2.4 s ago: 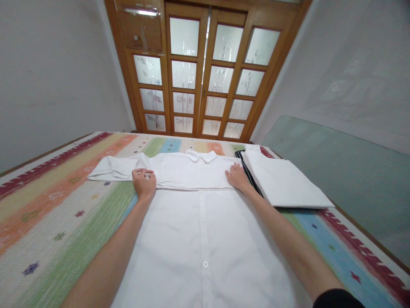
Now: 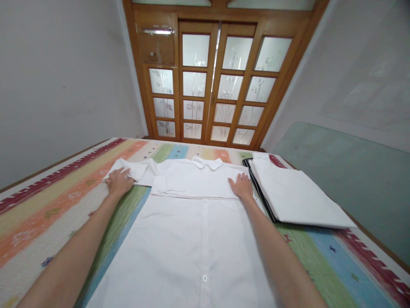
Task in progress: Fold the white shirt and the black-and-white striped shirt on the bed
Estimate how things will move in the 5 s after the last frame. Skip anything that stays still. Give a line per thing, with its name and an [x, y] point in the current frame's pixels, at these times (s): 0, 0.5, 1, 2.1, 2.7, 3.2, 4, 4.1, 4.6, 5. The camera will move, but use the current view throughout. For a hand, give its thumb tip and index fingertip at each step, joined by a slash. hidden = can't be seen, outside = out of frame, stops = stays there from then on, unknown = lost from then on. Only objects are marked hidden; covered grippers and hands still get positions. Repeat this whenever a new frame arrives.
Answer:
white collared shirt: [205, 221] [206, 221] [202, 221] [206, 221] [204, 220] [204, 220] [206, 220] [206, 220] [195, 218] [195, 218]
left hand: [131, 179]/[130, 173] [151, 149]/[150, 149] [232, 184]/[232, 183] [159, 184]/[164, 175] [158, 182]/[163, 175] [156, 182]/[154, 173] [153, 182]/[155, 177] [153, 182]/[155, 178] [143, 182]/[144, 180] [142, 182]/[142, 180]
right hand: [230, 179]/[240, 175] [230, 179]/[239, 175] [243, 172]/[236, 178] [248, 184]/[250, 175] [249, 185]/[247, 177] [247, 185]/[244, 182] [241, 178]/[236, 176] [241, 177]/[237, 177] [239, 178]/[233, 173] [231, 172]/[228, 170]

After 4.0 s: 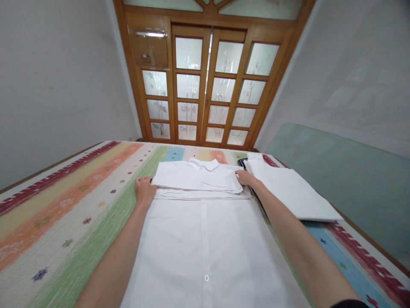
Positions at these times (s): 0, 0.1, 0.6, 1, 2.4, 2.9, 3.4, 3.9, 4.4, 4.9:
white collared shirt: [204, 221] [204, 221] [194, 220] stops
left hand: [150, 185]/[152, 180] [151, 185]/[152, 181] [140, 186]/[141, 184] [138, 186]/[139, 183] [140, 187]/[140, 184] [142, 186]/[140, 183] [140, 187]/[141, 183] [141, 188]/[147, 179] [142, 189]/[150, 179] [150, 188]/[151, 189]
right hand: [237, 178]/[232, 177] [237, 178]/[233, 177] [236, 178]/[229, 173] [227, 173]/[224, 171] [230, 169]/[229, 168] [231, 170]/[235, 164] [231, 173]/[232, 169] [228, 169]/[230, 174] [235, 173]/[236, 168] [234, 178]/[233, 173]

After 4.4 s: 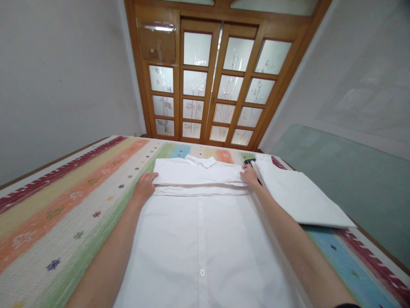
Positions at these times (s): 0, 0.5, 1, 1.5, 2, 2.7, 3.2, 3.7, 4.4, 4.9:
left hand: [150, 185]/[157, 175] [157, 184]/[158, 185] [156, 184]/[159, 176] [156, 182]/[154, 183] [156, 177]/[153, 180] [154, 176]/[153, 169] [179, 177]/[175, 170] stops
right hand: [243, 174]/[243, 169] [242, 179]/[241, 173] [243, 179]/[242, 175] [225, 181]/[224, 175] [224, 182]/[232, 175] [222, 186]/[234, 176] [226, 189]/[223, 180] [208, 176]/[210, 168] [212, 172]/[212, 172] [213, 175]/[213, 170]

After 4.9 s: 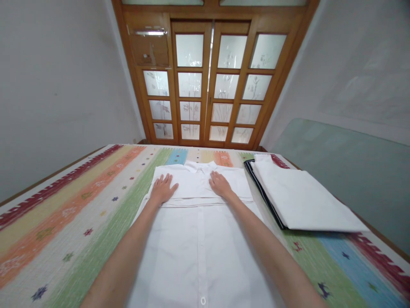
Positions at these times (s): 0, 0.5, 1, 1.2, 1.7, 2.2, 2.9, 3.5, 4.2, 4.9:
left hand: [176, 185]/[170, 176] [175, 185]/[172, 176] [187, 173]/[186, 171] [187, 173]/[186, 171] [186, 170]/[185, 170] [191, 163]/[191, 166] [192, 166]/[189, 163] [182, 186]/[180, 178] [163, 203]/[165, 193] [131, 234]/[128, 222]
right hand: [210, 180]/[210, 175] [220, 179]/[227, 173] [220, 179]/[227, 173] unknown

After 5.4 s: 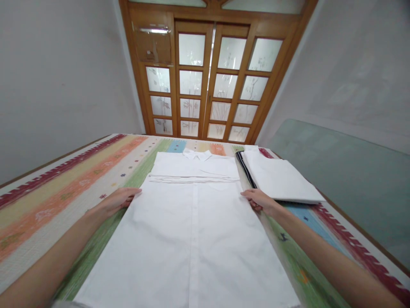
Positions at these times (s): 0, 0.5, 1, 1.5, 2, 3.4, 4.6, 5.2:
white collared shirt: [195, 218] [197, 218] [198, 222] [197, 225] [198, 225] [196, 204] [196, 191] [196, 191]
left hand: [145, 193]/[143, 195] [143, 191]/[140, 187] [143, 206]/[141, 201] [138, 202]/[134, 204] [146, 196]/[139, 201] [142, 191]/[136, 186] [143, 177]/[145, 175] [144, 203]/[132, 210]
right hand: [240, 194]/[245, 196] [249, 194]/[251, 191] [254, 211]/[252, 206] [261, 207]/[262, 211] [251, 203]/[253, 207] [252, 196]/[255, 189] [248, 182]/[248, 173] [253, 205]/[256, 198]

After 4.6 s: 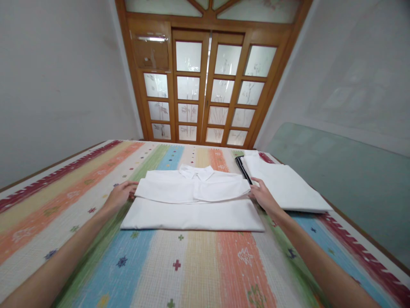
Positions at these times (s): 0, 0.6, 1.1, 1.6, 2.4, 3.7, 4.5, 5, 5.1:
white collared shirt: [194, 200] [194, 201] [194, 202] [194, 222] [194, 226] stops
left hand: [137, 189]/[139, 185] [136, 219]/[122, 226] [131, 230]/[117, 240] [119, 259]/[97, 267] [150, 255]/[160, 246] [149, 182]/[148, 176] [177, 197]/[177, 187] [153, 201]/[152, 190] [149, 204]/[147, 193]
right hand: [250, 191]/[249, 181] [256, 217]/[258, 209] [261, 227]/[264, 218] [275, 255]/[274, 243] [238, 255]/[228, 235] [248, 187]/[246, 179] [220, 199]/[226, 189] [231, 202]/[242, 192] [233, 206]/[243, 195]

